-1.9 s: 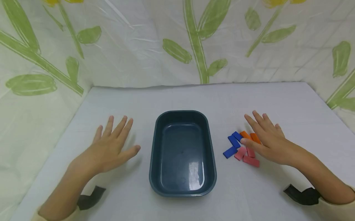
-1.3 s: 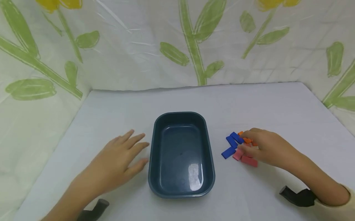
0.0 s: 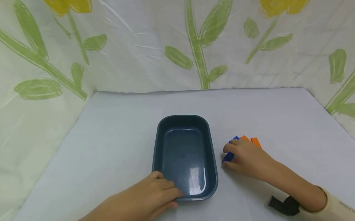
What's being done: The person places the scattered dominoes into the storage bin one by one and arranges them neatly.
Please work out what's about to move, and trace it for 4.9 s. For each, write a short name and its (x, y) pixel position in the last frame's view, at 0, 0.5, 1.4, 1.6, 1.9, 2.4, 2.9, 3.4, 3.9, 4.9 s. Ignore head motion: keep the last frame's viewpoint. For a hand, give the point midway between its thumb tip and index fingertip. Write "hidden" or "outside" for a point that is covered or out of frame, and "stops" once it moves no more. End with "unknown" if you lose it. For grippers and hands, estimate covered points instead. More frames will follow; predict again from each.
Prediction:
blue domino: (228, 157) (215, 137) (192, 137) (188, 140) (184, 140) (177, 139) (170, 139) stops
right hand: (223, 160) (210, 141) (188, 140) (184, 143) (179, 146) (170, 146) (166, 145) (165, 145) (178, 135) (232, 149)

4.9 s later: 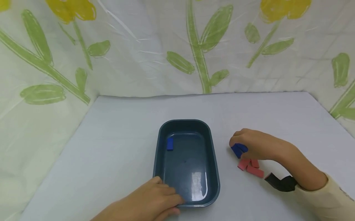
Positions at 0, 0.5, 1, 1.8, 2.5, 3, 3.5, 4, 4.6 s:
blue domino: (237, 152) (233, 149) (227, 149) (213, 138) (196, 143) (188, 146) (185, 148) (179, 148) (175, 145)
right hand: (234, 153) (230, 151) (224, 152) (210, 142) (194, 147) (186, 150) (183, 152) (177, 152) (174, 149)

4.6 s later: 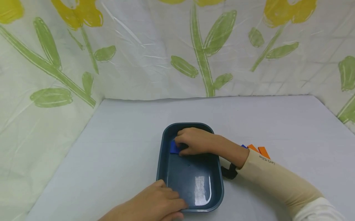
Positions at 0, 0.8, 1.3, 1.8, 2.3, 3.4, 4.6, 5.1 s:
blue domino: (244, 147) (244, 147) (244, 147) (244, 147) (249, 154) (242, 150) (212, 142) (200, 146)
right hand: (177, 153) (182, 149) (214, 149) (242, 155) (245, 156) (238, 153) (209, 144) (196, 149)

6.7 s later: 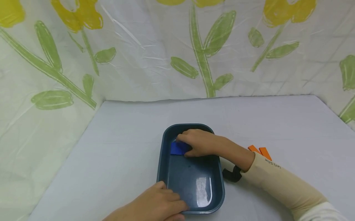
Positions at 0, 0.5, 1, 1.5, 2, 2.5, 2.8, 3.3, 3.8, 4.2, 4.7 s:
orange domino: (254, 149) (254, 149) (254, 149) (254, 149) (258, 153) (252, 152) (248, 153) (246, 154) (245, 154) (243, 149) (232, 144)
orange domino: (265, 153) (265, 153) (265, 153) (265, 153) (267, 153) (259, 152) (255, 153) (252, 154) stops
right hand: (178, 150) (188, 142) (227, 144) (253, 154) (253, 157) (247, 155) (244, 155) (242, 157) (242, 157) (241, 154) (230, 148)

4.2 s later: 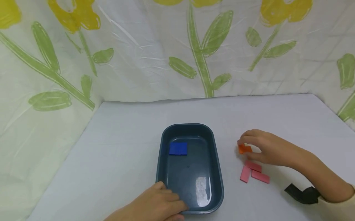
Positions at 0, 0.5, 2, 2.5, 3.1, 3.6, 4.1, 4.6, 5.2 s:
orange domino: (241, 148) (230, 143) (197, 147) (195, 150) (190, 149) stops
right hand: (240, 153) (229, 147) (196, 150) (195, 153) (190, 153) (189, 153) (197, 147) (220, 145) (245, 157)

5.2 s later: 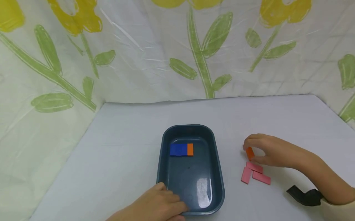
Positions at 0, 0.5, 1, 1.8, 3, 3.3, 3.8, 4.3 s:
orange domino: (250, 153) (250, 154) (243, 149) (218, 142) (199, 150) (198, 151) stops
right hand: (246, 158) (248, 159) (241, 155) (217, 147) (195, 151) (193, 151) (189, 151) (194, 145)

